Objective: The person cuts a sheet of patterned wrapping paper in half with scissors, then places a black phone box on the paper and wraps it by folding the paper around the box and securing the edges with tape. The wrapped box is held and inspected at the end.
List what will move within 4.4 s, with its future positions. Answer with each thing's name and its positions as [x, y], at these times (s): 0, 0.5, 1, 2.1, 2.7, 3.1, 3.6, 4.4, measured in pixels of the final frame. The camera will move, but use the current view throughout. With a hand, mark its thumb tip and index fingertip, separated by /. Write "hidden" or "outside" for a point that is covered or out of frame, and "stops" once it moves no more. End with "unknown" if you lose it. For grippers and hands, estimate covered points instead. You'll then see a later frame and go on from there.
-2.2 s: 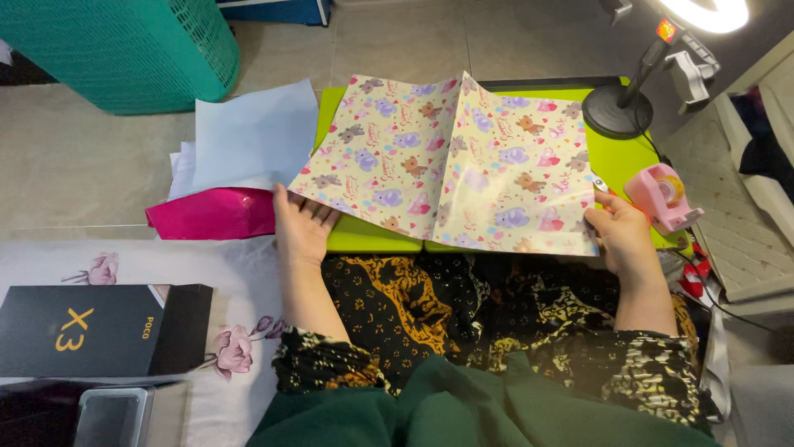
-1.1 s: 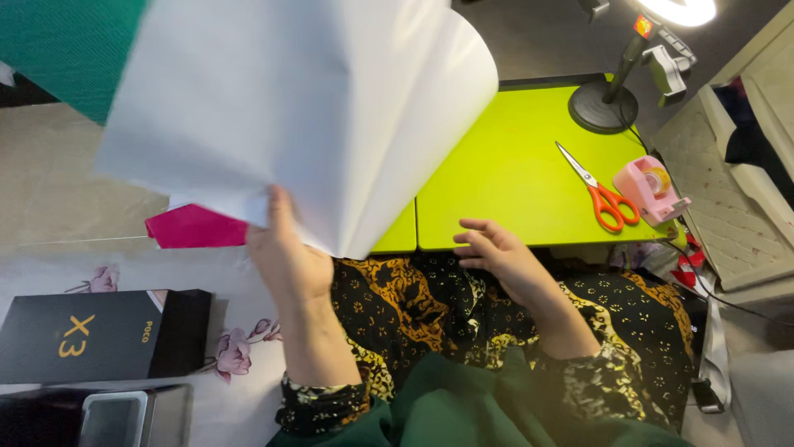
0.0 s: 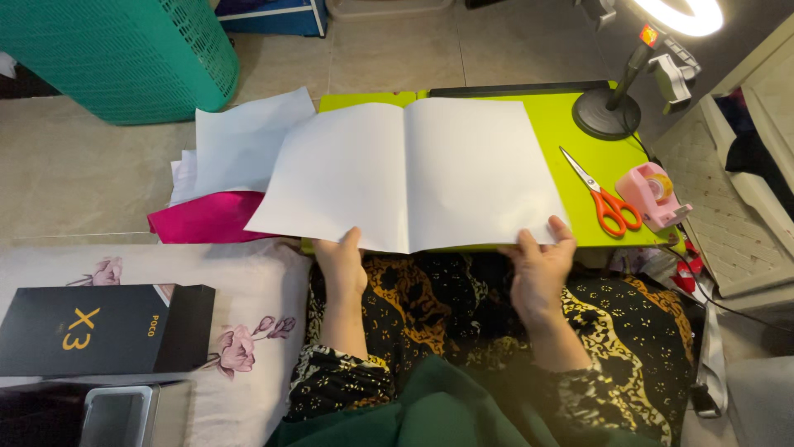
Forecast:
patterned wrapping paper sheet: [407, 174] [448, 174] [445, 176] [440, 176] [439, 174] [439, 177] [445, 183] [449, 190]
orange-handled scissors: [598, 192] [598, 192] [598, 192] [598, 197] [634, 206] [490, 330] [459, 334] [451, 307]
left hand: [355, 230]/[326, 213] [406, 201]/[390, 172] [434, 208]/[421, 178] [431, 206]/[416, 178] [432, 207]/[421, 193] [435, 256]/[436, 264] [433, 259]/[433, 264] [438, 264]/[441, 266]
right hand: [526, 229]/[552, 217] [509, 219]/[528, 196] [451, 205]/[456, 174] [617, 220]/[622, 211] [603, 239]/[630, 230] [480, 355]/[477, 339] [453, 352]/[449, 356] [446, 321]/[445, 322]

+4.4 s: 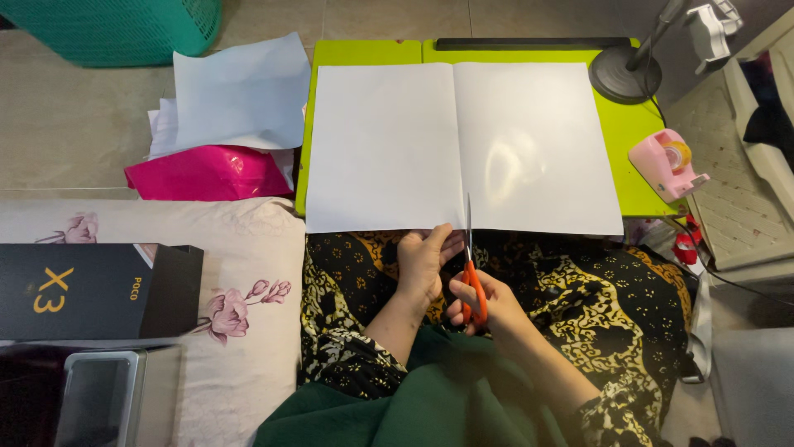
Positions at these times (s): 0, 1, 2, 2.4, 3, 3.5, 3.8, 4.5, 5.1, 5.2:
orange-handled scissors: [470, 266] [468, 265] [469, 265] [468, 256] [467, 251] [467, 251] [469, 242] [468, 239] [469, 228] [468, 228]
right hand: [455, 282]/[452, 283] [454, 281]/[454, 287] [453, 281]/[456, 290] [453, 270]/[453, 282] [453, 265]/[451, 274] [453, 265]/[453, 277] [452, 255]/[447, 267] [452, 252]/[448, 265] [455, 238]/[446, 255] [453, 238]/[445, 254]

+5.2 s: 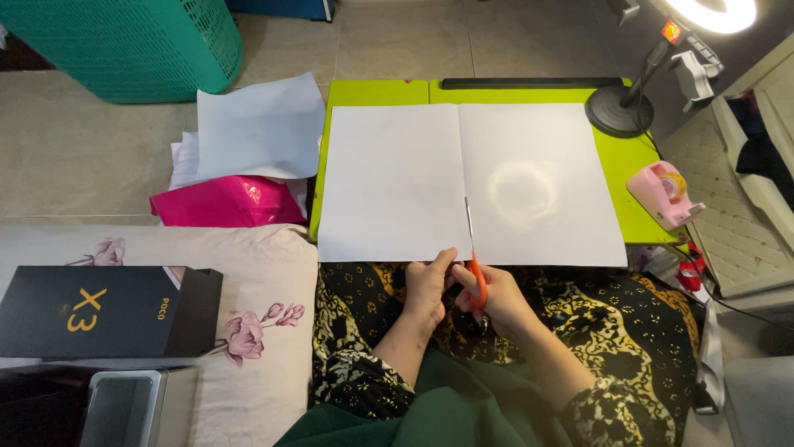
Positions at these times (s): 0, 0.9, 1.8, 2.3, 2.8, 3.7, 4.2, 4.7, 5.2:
orange-handled scissors: [474, 257] [474, 233] [472, 225] [471, 216] [471, 202] [471, 183] [470, 174] [473, 165] [475, 154]
right hand: [459, 267]/[451, 282] [461, 235]/[457, 260] [459, 229]/[458, 250] [456, 220]/[457, 244] [457, 206]/[464, 232] [458, 186]/[468, 207] [457, 176]/[470, 201] [458, 166]/[471, 191] [457, 153]/[469, 178]

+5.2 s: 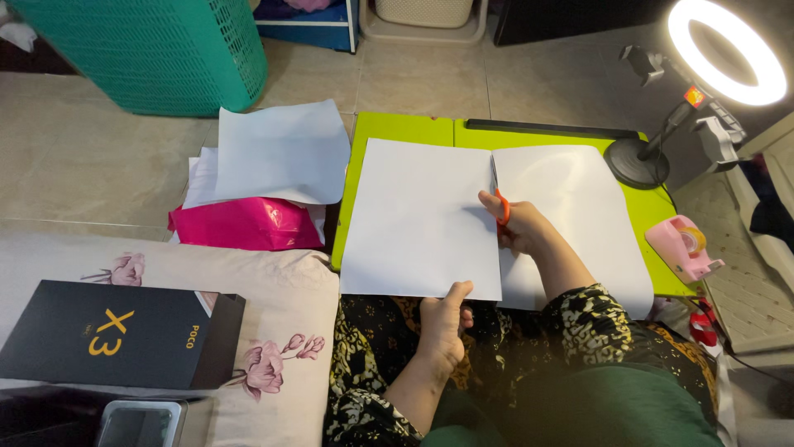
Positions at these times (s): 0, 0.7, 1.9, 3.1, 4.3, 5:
patterned wrapping paper sheet: [496, 221] [499, 221] [561, 232] [554, 275] [503, 280] [513, 225]
half sheet of wrapping paper: hidden hidden [455, 201] [455, 201] [455, 201] [413, 168]
orange-handled scissors: [499, 194] [499, 185] [625, 271] [629, 250] stops
left hand: [470, 284]/[468, 293] [470, 283]/[468, 294] [517, 311]/[500, 296] [479, 301]/[487, 305] [408, 267]/[398, 256] [364, 220]/[329, 214]
right hand: [481, 191]/[491, 217] [480, 183]/[493, 208] [609, 294]/[610, 283] [591, 324]/[597, 316] [486, 356]/[483, 316] [523, 283]/[524, 271]

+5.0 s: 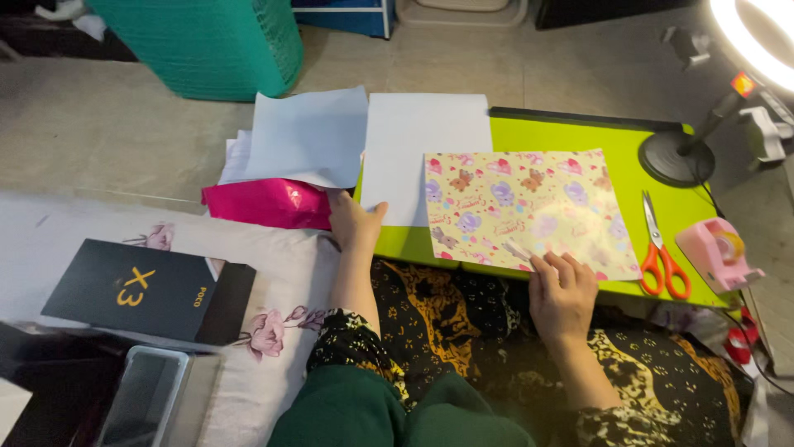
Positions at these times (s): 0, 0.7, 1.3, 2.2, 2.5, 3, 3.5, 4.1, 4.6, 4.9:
patterned wrapping paper sheet: [527, 211] [529, 213] [526, 212] [527, 220] [517, 173] [521, 210] [493, 201] [501, 204] [501, 196] [501, 196]
half sheet of wrapping paper: [419, 149] [348, 152] [305, 144] [312, 128] stops
left hand: [381, 202]/[348, 195] [290, 198]/[274, 192] [304, 198]/[290, 194] [460, 261]/[438, 225] [446, 247]/[394, 220] [455, 257]/[419, 231] [428, 229]/[385, 205] [450, 262]/[454, 246] [465, 269]/[462, 244] [465, 275]/[457, 237]
right hand: [534, 272]/[536, 259] [533, 274]/[534, 260] [531, 273]/[533, 256] [543, 279]/[543, 271] [594, 258]/[597, 251] [586, 245]/[591, 235] [511, 279]/[530, 255] [511, 280]/[531, 258] [522, 277]/[543, 256] [515, 279]/[539, 254]

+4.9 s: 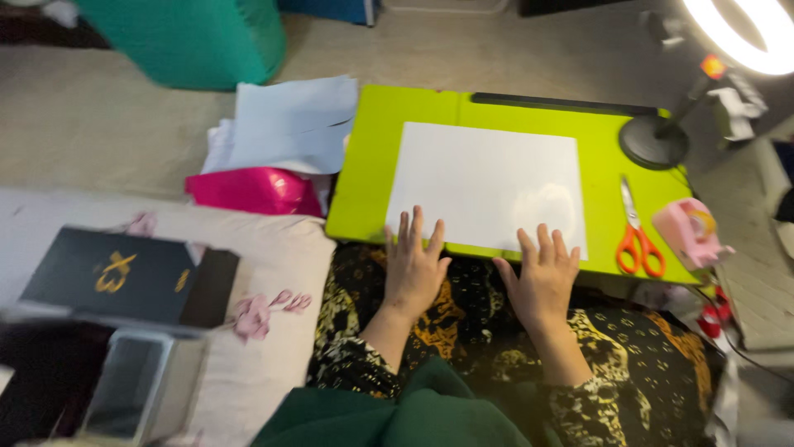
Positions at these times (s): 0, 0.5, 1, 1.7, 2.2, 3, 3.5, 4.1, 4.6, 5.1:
black POCO X3 phone box: [128, 277] [128, 277] [128, 277] [153, 260] [165, 263] [192, 261] [371, 335] [452, 313] [510, 240] [487, 167]
left hand: [448, 258]/[439, 221] [384, 288]/[361, 261] [263, 328]/[235, 301] [284, 309]/[249, 295] [280, 312]/[249, 298] [235, 320]/[225, 296] [298, 333]/[306, 298] [404, 365]/[393, 314] [461, 286]/[452, 259] [440, 236]/[434, 213]
right hand: [496, 260]/[518, 235] [388, 324]/[372, 296] [235, 351]/[208, 314] [207, 306]/[200, 246] [211, 287]/[215, 236] [241, 308]/[243, 240] [426, 382]/[423, 325] [505, 309]/[509, 267] [523, 251]/[532, 228] [498, 169]/[509, 146]

